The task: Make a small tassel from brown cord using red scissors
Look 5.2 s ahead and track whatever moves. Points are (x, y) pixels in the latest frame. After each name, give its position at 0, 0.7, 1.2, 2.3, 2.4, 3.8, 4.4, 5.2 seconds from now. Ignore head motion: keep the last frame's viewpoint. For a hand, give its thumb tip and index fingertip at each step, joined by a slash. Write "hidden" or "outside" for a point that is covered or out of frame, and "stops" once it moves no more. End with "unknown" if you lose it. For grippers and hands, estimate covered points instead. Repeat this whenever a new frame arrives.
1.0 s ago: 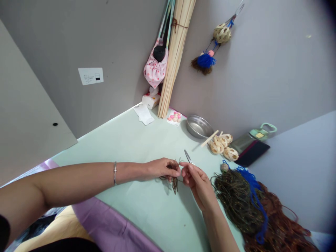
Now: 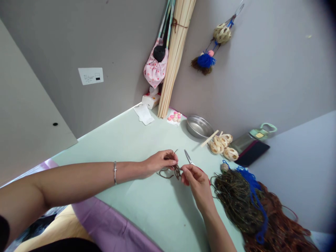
left hand: (180, 163)/(177, 162) (182, 168)/(179, 166) (182, 170)/(179, 169) (183, 164)/(177, 165) (183, 163)/(177, 165) (183, 166)/(177, 166) (182, 167)/(177, 165) (181, 171)/(178, 169)
right hand: (183, 167)/(182, 172) (188, 165)/(186, 166) (183, 167)/(181, 175) (178, 171)/(180, 175) (179, 170)/(181, 174) (181, 168)/(179, 171) (189, 164)/(188, 165) (180, 169)/(180, 170)

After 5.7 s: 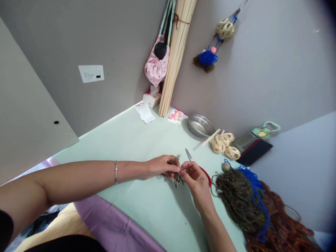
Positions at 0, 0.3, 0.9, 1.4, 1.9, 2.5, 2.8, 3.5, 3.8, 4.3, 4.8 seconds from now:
right hand: (181, 169)/(183, 168) (181, 168)/(183, 167) (188, 167)/(185, 163) (183, 167)/(182, 172) (182, 168)/(183, 169) (183, 168)/(185, 168) (182, 169)/(184, 168) (187, 165)/(180, 164) (182, 169)/(181, 176) (190, 163)/(184, 168) (185, 166)/(185, 171)

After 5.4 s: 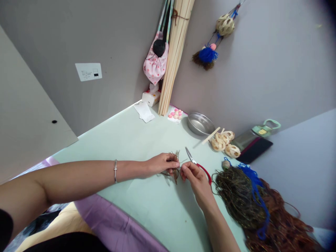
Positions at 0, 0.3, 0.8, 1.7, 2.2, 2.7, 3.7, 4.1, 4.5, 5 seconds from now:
left hand: (183, 165)/(177, 167) (183, 168)/(178, 167) (181, 167)/(177, 166) (183, 167)/(178, 167) (183, 163)/(177, 165) (183, 164)/(177, 165) (184, 168)/(179, 167) (183, 173)/(179, 173) (183, 166)/(179, 165) (183, 165)/(178, 166)
right hand: (182, 165)/(182, 173) (182, 166)/(181, 170) (181, 167)/(180, 168) (182, 166)/(184, 164) (182, 169)/(177, 168) (185, 164)/(181, 160) (184, 165)/(183, 172) (185, 164)/(184, 172) (189, 163)/(186, 171) (184, 165)/(183, 174)

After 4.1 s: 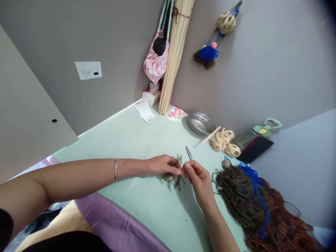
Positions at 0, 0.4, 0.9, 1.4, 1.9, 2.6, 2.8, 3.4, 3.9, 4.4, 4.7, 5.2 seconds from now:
brown cord tassel: (174, 171) (173, 163) (173, 165) (173, 165) (173, 164) (174, 166) (173, 164) (173, 169) (174, 167) (174, 166) (173, 163) (173, 161)
left hand: (183, 173)/(180, 172) (183, 166)/(180, 164) (183, 164)/(179, 165) (181, 166)/(178, 167) (184, 163)/(178, 163) (185, 167)/(179, 166) (183, 164)/(177, 163) (185, 169)/(178, 168) (183, 166)/(179, 167) (182, 166)/(179, 167) (181, 164)/(178, 165) (183, 157)/(178, 159)
right hand: (186, 163)/(184, 171) (189, 162)/(186, 170) (184, 164)/(184, 173) (180, 166)/(180, 169) (180, 166)/(180, 168) (185, 166)/(187, 166) (195, 165)/(192, 167) (183, 168)/(184, 171) (184, 165)/(182, 172) (182, 166)/(181, 170) stops

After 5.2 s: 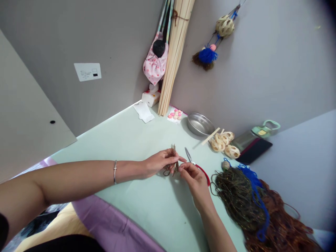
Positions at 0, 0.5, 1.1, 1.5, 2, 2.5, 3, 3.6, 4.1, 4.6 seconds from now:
left hand: (182, 159)/(177, 161) (183, 167)/(180, 165) (182, 168)/(180, 167) (181, 166)/(177, 166) (180, 166)/(176, 167) (179, 166)/(177, 166) (180, 161)/(177, 160) (182, 160)/(183, 158) (182, 166)/(180, 161) (183, 165)/(179, 165)
right hand: (180, 167)/(180, 172) (186, 164)/(184, 170) (190, 162)/(183, 168) (182, 165)/(181, 171) (179, 169)/(181, 173) (179, 169)/(181, 173) (181, 167)/(182, 170) (180, 166)/(181, 171) (185, 163)/(183, 163) (184, 165)/(184, 168)

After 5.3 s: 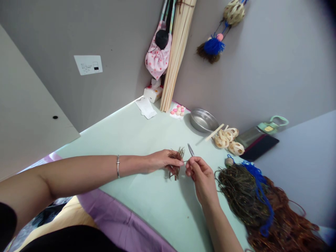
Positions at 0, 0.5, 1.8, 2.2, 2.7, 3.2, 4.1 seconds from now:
right hand: (191, 158)/(189, 162) (186, 161)/(184, 168) (188, 163)/(184, 161) (190, 167)/(178, 160) (189, 162)/(185, 162) (183, 163)/(185, 164) (183, 166)/(184, 162)

